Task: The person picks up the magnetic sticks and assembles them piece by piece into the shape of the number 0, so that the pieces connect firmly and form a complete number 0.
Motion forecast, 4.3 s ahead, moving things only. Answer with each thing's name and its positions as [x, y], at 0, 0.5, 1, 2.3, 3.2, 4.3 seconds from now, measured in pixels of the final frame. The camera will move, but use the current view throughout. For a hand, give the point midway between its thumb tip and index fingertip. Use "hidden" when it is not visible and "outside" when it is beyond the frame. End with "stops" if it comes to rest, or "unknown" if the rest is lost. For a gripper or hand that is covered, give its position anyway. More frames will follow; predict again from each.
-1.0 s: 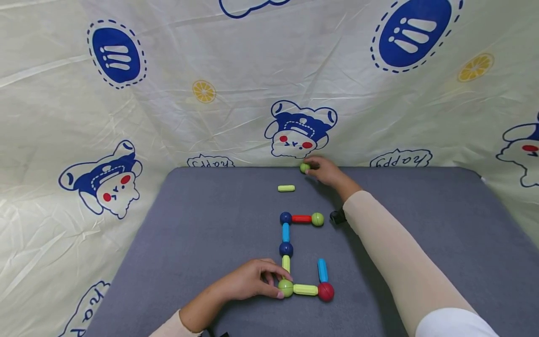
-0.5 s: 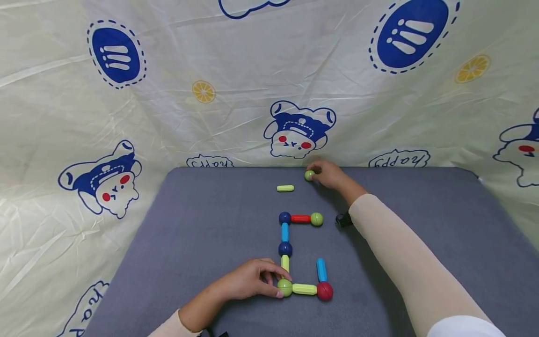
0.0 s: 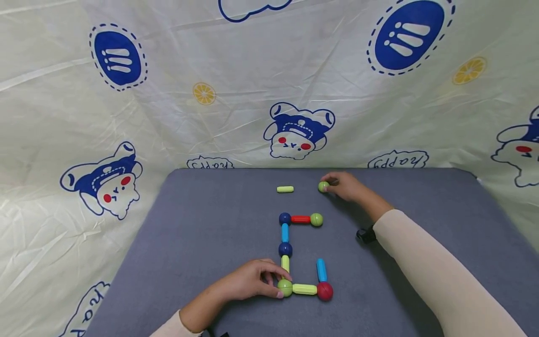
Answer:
green magnetic ball: [323, 186] [333, 201] [340, 216] [324, 241] [323, 242] [319, 250]
left hand: [296, 286] [296, 287] [297, 286] [319, 280] [330, 290] [330, 290]
right hand: [331, 185] [340, 199] [347, 214] [332, 239] [331, 239] [326, 246]

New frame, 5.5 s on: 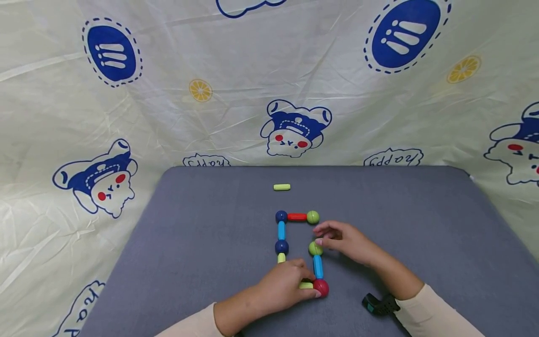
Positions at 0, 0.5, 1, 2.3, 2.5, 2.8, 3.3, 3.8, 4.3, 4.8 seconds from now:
yellow-green magnetic stick: [281, 187] [281, 187] [281, 187] [281, 187] [282, 188] [281, 191] [281, 194] [295, 197] [296, 198] [312, 198]
right hand: [324, 234] [321, 217] [309, 198] [295, 188] [294, 189] [294, 192] [296, 195] [310, 199] [309, 199] [324, 199]

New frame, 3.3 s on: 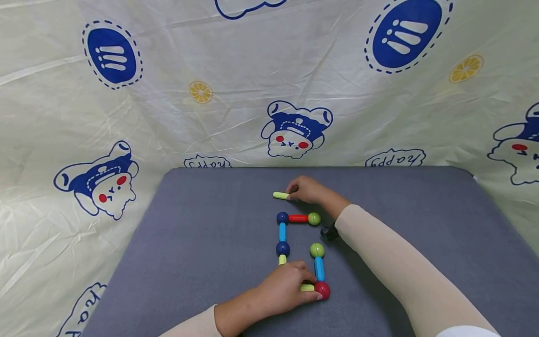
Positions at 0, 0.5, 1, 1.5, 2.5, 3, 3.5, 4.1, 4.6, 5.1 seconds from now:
yellow-green magnetic stick: [281, 196] [296, 198] [297, 199] [313, 199] [321, 223] [316, 229] stops
left hand: [328, 288] [328, 288] [327, 288] [328, 289] [329, 289] [329, 289] [328, 289] [328, 289] [321, 276] [296, 244]
right hand: [297, 196] [311, 200] [310, 200] [325, 200] [328, 221] [323, 227] [323, 231] [323, 232] [323, 231] [328, 239]

